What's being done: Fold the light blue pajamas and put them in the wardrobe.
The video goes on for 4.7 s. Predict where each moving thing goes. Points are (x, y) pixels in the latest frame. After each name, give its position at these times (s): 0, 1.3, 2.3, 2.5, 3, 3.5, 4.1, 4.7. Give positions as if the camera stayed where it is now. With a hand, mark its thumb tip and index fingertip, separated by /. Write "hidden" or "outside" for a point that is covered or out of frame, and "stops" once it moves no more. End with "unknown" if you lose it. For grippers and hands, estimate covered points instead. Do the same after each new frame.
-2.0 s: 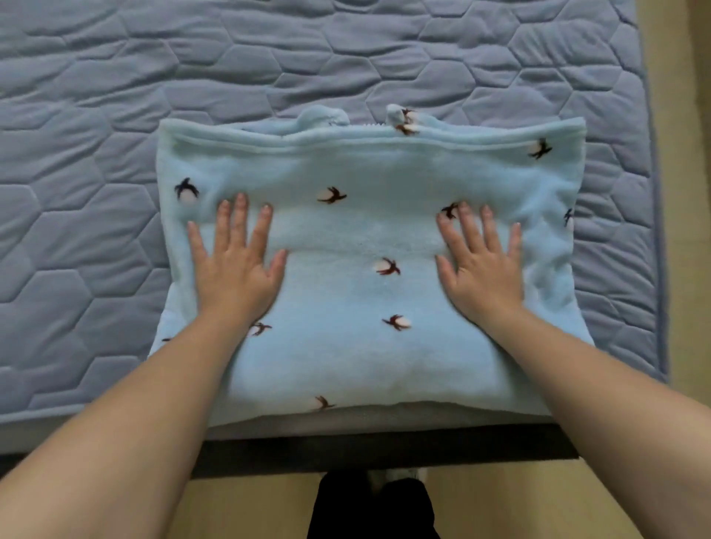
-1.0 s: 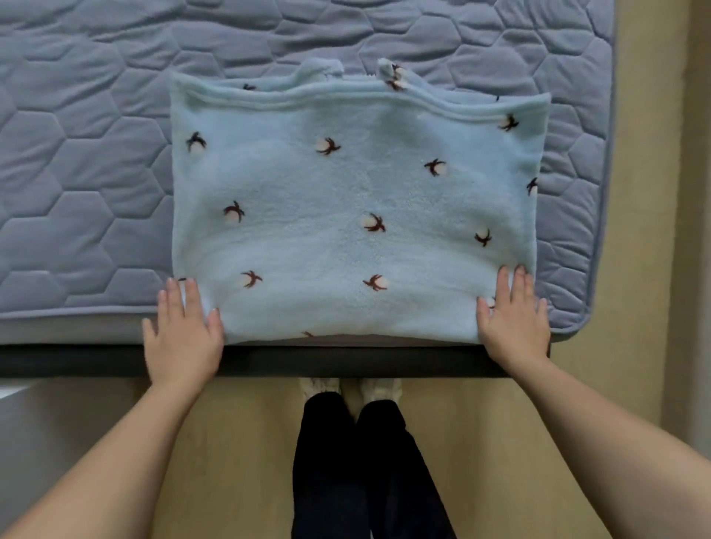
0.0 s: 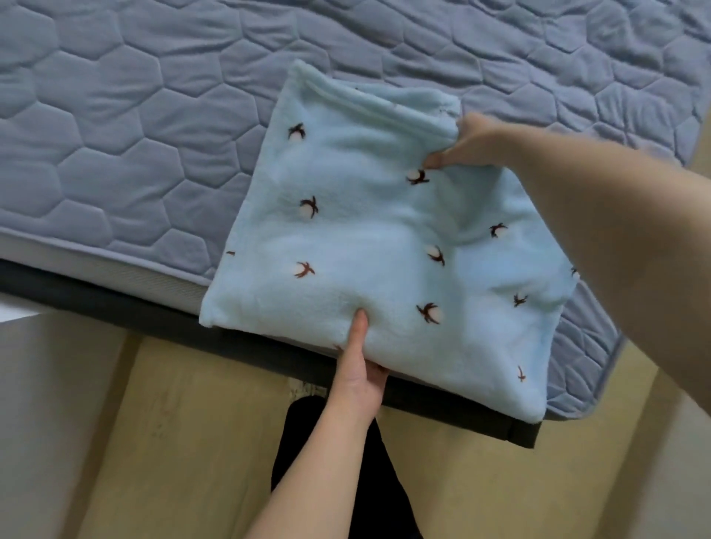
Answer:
light blue patterned fleece pajama top: (391, 242) (423, 290) (407, 275) (393, 275) (404, 274) (399, 273) (391, 276) (380, 276)
left hand: (371, 307)/(375, 309) (368, 279)/(331, 246) (368, 261)/(355, 204) (351, 246)/(338, 198) (348, 249)/(341, 201) (343, 248)/(346, 201) (311, 244)/(303, 256) (310, 238)/(290, 234)
right hand: (418, 165)/(434, 144) (496, 318)/(505, 317) (392, 272)/(399, 223) (397, 260)/(402, 224) (529, 230)/(532, 236) (367, 268)/(361, 232) (460, 286)/(478, 253) (443, 311)/(448, 274)

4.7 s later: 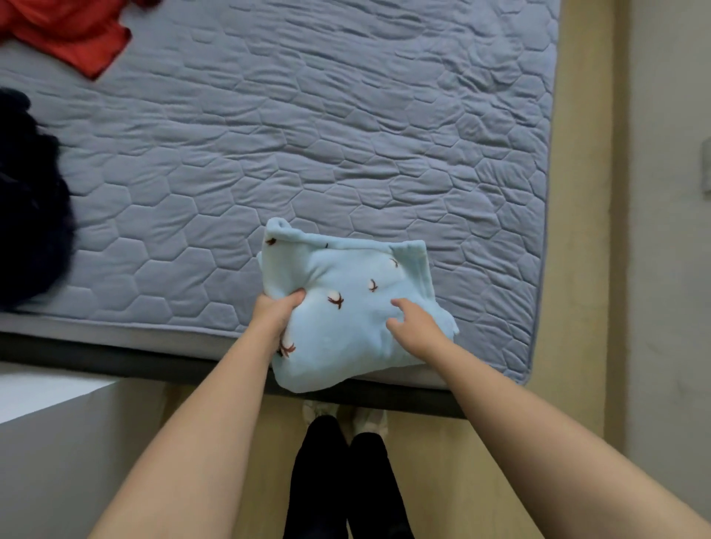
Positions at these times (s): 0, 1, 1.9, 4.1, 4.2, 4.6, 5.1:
light blue patterned fleece pajama top: (350, 306) (337, 352) hidden hidden hidden hidden hidden
left hand: (306, 291)/(294, 291) (299, 337)/(270, 353) unknown
right hand: (389, 319)/(392, 298) (363, 362)/(379, 346) unknown

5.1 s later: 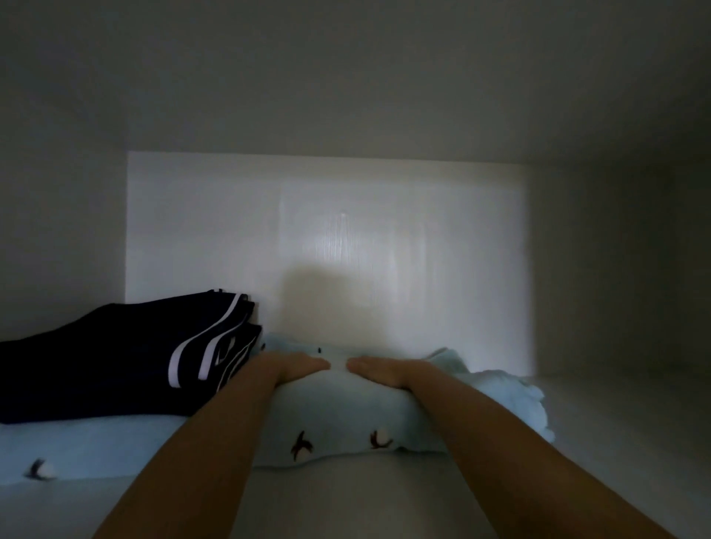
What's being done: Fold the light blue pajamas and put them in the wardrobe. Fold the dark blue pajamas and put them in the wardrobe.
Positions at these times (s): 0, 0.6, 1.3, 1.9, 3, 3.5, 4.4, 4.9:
light blue patterned fleece pajama top: (378, 406) (373, 406) (414, 421) (414, 421) hidden hidden hidden hidden
left hand: (322, 365)/(313, 356) (318, 355)/(307, 352) (392, 437)/(399, 384) unknown
right hand: (348, 361)/(354, 357) (355, 359)/(361, 349) (546, 457)/(534, 413) unknown

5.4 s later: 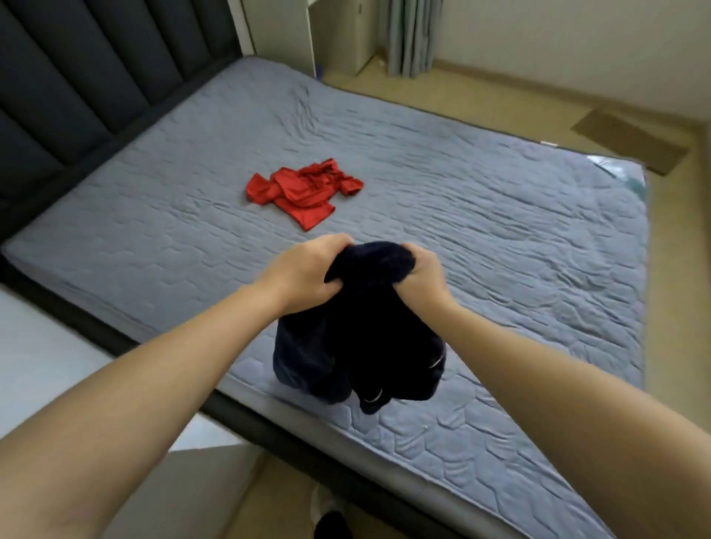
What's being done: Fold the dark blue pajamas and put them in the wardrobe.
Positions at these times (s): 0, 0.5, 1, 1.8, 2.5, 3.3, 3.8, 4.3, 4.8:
dark blue velvet pajama top: (361, 328) (682, 402) outside outside outside outside outside outside outside
left hand: (339, 280)/(354, 249) (648, 295)/(633, 280) outside unknown
right hand: (387, 267)/(385, 267) outside outside unknown

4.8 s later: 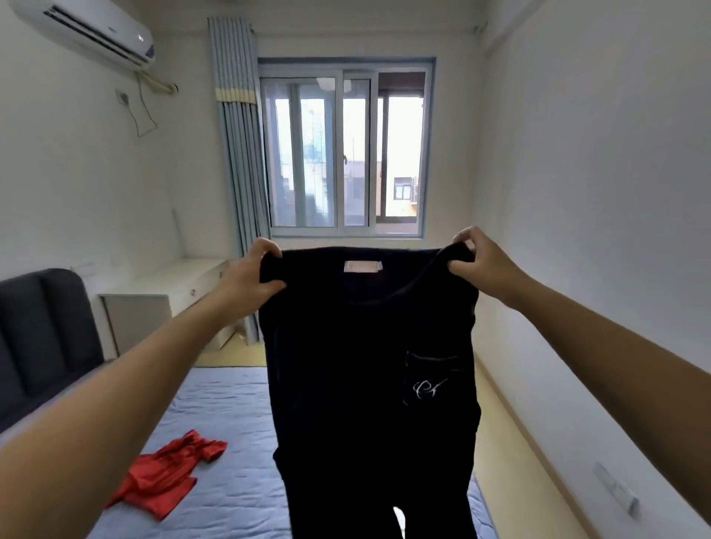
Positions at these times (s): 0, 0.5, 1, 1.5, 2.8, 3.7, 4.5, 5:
dark blue velvet pajama top: (372, 389) (387, 500) (376, 531) outside outside outside outside outside
left hand: (282, 285)/(280, 258) (304, 396)/(292, 398) (288, 392)/(289, 391) (261, 431)/(267, 444) outside outside outside outside
right hand: (446, 264)/(448, 253) (471, 385)/(472, 390) (465, 382)/(467, 392) (500, 424)/(493, 433) outside outside outside outside

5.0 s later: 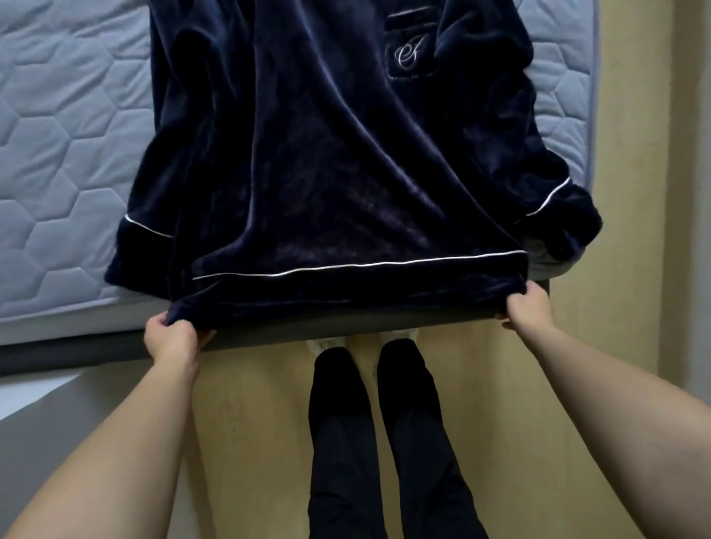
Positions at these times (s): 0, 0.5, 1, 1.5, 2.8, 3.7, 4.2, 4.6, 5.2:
dark blue velvet pajama top: (347, 150) (346, 157) (344, 162) (346, 170) (347, 110) (402, 50) (392, 18) (423, 4) outside
left hand: (187, 329)/(179, 309) (187, 330)/(186, 307) (171, 330)/(200, 314) (266, 313)/(266, 324) (420, 175)/(419, 180) outside/(522, 7) outside outside outside
right hand: (514, 301)/(503, 289) (507, 314)/(511, 289) (513, 309)/(502, 295) (441, 301)/(440, 306) (520, 146)/(523, 120) outside outside outside outside

